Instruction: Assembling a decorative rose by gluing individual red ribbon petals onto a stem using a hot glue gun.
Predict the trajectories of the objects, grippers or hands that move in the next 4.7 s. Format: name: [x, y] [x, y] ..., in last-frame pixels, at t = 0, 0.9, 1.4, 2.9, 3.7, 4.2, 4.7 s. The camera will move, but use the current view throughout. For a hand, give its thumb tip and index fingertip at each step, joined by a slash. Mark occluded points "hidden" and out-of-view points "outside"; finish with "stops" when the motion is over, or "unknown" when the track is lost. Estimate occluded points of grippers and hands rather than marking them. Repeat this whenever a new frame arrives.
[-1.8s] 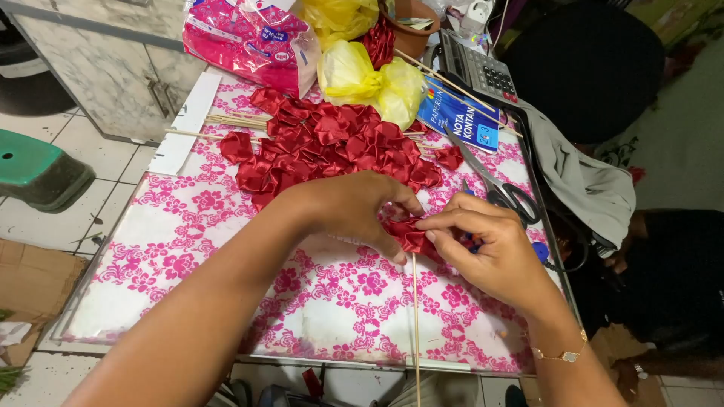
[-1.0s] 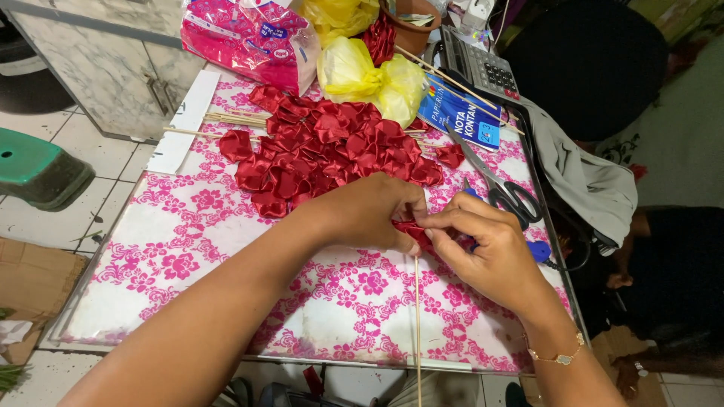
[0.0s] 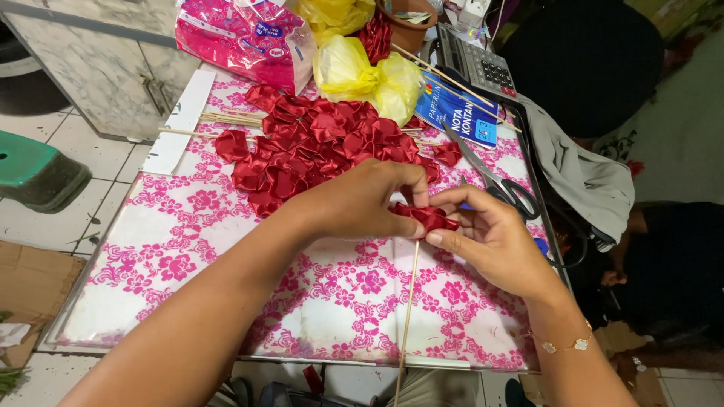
red ribbon rose on a wooden stem: [427, 217] [443, 211] [448, 205] [450, 212] [460, 208] [454, 202] [461, 195]
left hand: [417, 229]/[420, 210] [430, 229]/[435, 205] [441, 227]/[446, 197] [451, 230]/[453, 216] [453, 226]/[458, 205] [446, 223]/[462, 185] [451, 213]/[464, 169]
right hand: [426, 238]/[426, 198] [439, 225]/[446, 197] [450, 225]/[454, 192] [456, 226]/[458, 220] [468, 231]/[479, 196] [471, 222]/[481, 193] [475, 212]/[482, 184]

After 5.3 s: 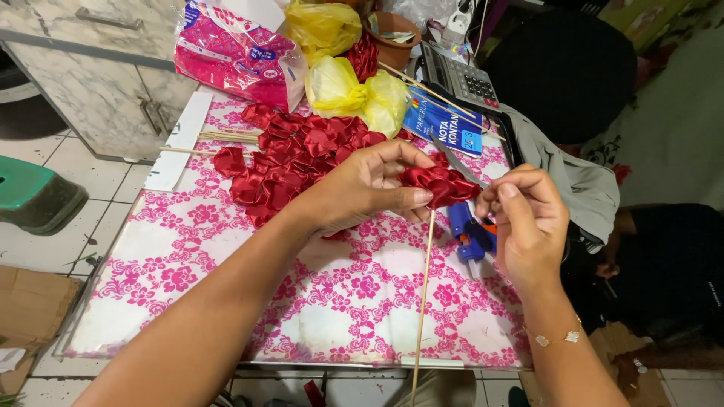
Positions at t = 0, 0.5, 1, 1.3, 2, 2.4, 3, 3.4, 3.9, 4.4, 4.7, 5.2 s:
red ribbon rose on a wooden stem: [439, 184] [434, 179] [419, 200] [407, 215] [417, 236] [417, 236] [410, 231] [406, 229] [412, 224] [433, 217] [440, 208] [466, 185]
left hand: [423, 200]/[431, 169] [423, 196]/[428, 161] [411, 213]/[417, 183] [399, 226]/[404, 200] [437, 212]/[437, 209] [433, 216]/[424, 220] [438, 242]/[435, 241] [409, 228]/[409, 203] [409, 239]/[411, 215] [428, 226]/[431, 209] [430, 216]/[438, 194] [477, 260]/[416, 133]
right hand: [508, 186]/[497, 189] [485, 190]/[493, 188] [485, 192]/[496, 195] [479, 194]/[491, 198] [445, 213]/[462, 211] [438, 225]/[450, 220] [429, 257]/[440, 247] [434, 246]/[436, 209] [424, 240]/[430, 227] [434, 252]/[444, 215] [438, 238]/[453, 195] [440, 261]/[432, 272]

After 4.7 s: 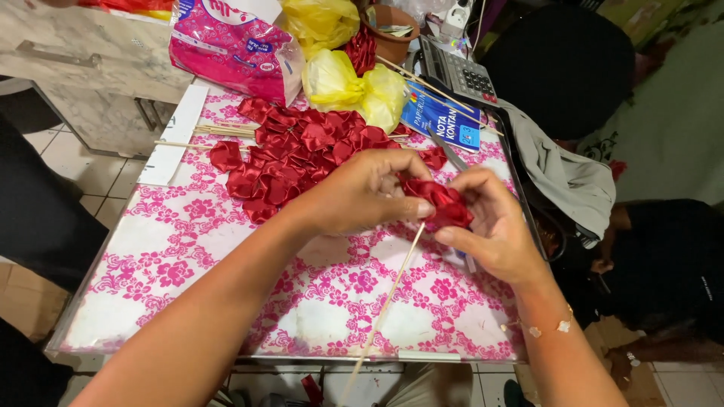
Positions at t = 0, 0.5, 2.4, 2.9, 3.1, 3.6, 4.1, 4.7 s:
red ribbon rose on a wooden stem: [439, 203] [465, 180] [401, 5] [370, 25] [362, 26] stops
left hand: [428, 212]/[437, 189] [477, 255]/[416, 127] outside/[421, 344] outside/[486, 326] outside/[563, 355] [222, 218]/[232, 198] [233, 133]/[238, 126] [196, 51]/[204, 65]
right hand: [436, 234]/[452, 190] [438, 256]/[430, 268] [425, 41]/[427, 35] [406, 42]/[402, 34] [411, 41]/[408, 35] [334, 249]/[333, 243] [351, 237]/[354, 237] [376, 208]/[371, 206]

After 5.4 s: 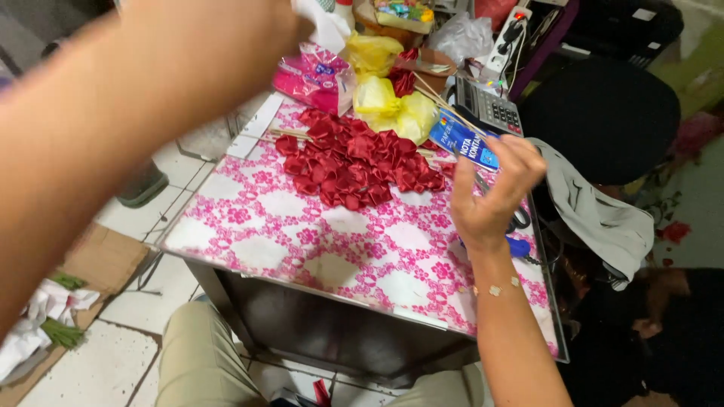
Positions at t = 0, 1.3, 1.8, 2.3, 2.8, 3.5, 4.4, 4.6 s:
blue hot glue gun: [499, 243] [499, 243] [499, 243] [499, 243] [476, 241] [466, 189] [447, 198] [445, 196]
thin wooden skewer: [379, 57] [424, 277] [408, 266] stops
red satin ribbon petal: hidden hidden [410, 156] [407, 151] [398, 146] [387, 139] stops
left hand: [257, 67]/[263, 77] [391, 182]/[397, 185] [398, 154]/[412, 131] [394, 161]/[413, 135] [377, 144]/[408, 131] [370, 139]/[398, 119] [373, 143]/[406, 122] [374, 144]/[406, 123]
right hand: [466, 160]/[488, 143] [411, 278]/[411, 267] [429, 164]/[429, 148] [479, 172]/[474, 158] [490, 258]/[483, 227] [438, 191]/[439, 214] [428, 199]/[435, 211] [426, 192]/[433, 205]

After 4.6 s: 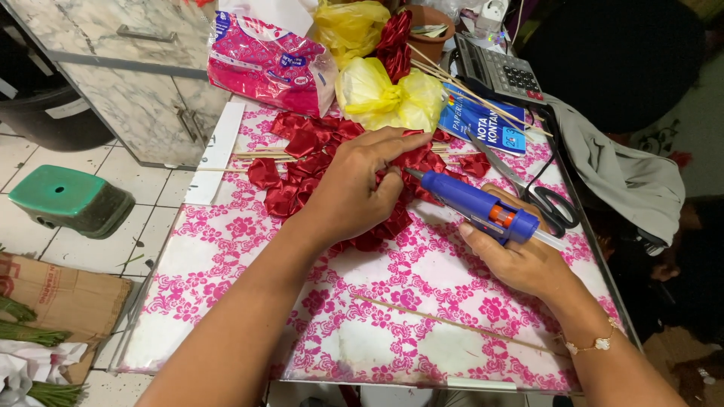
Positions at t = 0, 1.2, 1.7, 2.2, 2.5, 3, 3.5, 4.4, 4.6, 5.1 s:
blue hot glue gun: [477, 206] [477, 205] [478, 206] [483, 202] [489, 199] [499, 194] [492, 201] [490, 203] [486, 205] [527, 176]
red satin ribbon petal: [411, 162] [412, 158] [412, 158] [410, 156] [409, 157] [411, 161] [410, 158] [413, 158] [414, 157] [407, 141]
left hand: [387, 169]/[431, 136] [385, 170]/[431, 132] [386, 169]/[429, 131] [384, 167]/[429, 124] [386, 168]/[432, 124] [391, 174]/[436, 128] [388, 170]/[431, 125] [388, 176]/[430, 129] [392, 178]/[431, 128] [390, 161]/[416, 107]
right hand: [464, 218]/[474, 233] [465, 225]/[470, 235] [464, 225]/[470, 237] [466, 223]/[475, 235] [476, 227]/[483, 241] [479, 215]/[490, 233] [476, 217]/[482, 230] [474, 221]/[483, 230] [469, 223]/[483, 227] [521, 213]/[538, 196]

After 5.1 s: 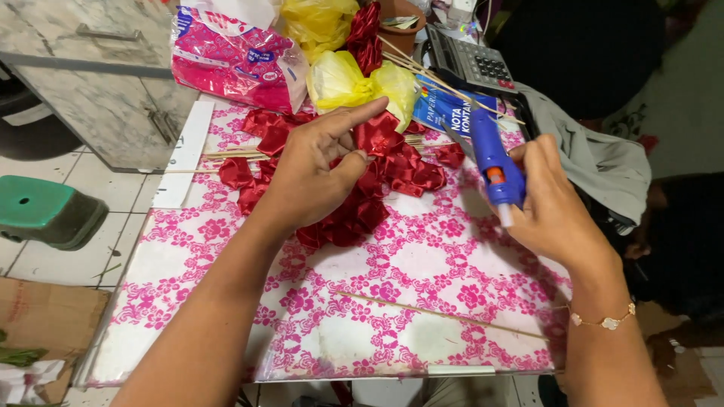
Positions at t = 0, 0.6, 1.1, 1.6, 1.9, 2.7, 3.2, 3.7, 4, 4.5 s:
blue hot glue gun: [494, 164] [480, 221] [428, 233] stops
thin wooden skewer: [440, 314] [440, 314] [453, 313] [525, 226] [504, 218] [499, 220] [507, 216] [500, 217] [494, 222] [482, 228]
red satin ribbon petal: [378, 135] [370, 131] [368, 129] [369, 131] [387, 142] [399, 149] [410, 141] [415, 142] [423, 137] [419, 133]
left hand: [362, 155]/[384, 100] [356, 151]/[375, 98] [352, 148]/[375, 93] [352, 150]/[377, 98] [366, 166]/[394, 118] [376, 173]/[405, 127] [375, 176]/[392, 96] [406, 173]/[409, 160] [412, 161]/[415, 157] [412, 158]/[411, 163]
right hand: [495, 201]/[510, 184] [488, 250]/[513, 224] [396, 316]/[411, 312] [461, 200]/[459, 197] [445, 188]/[439, 181] [440, 190]/[432, 186] [451, 184]/[441, 183] [455, 187]/[447, 185] [448, 187]/[442, 182] [448, 187]/[441, 183]

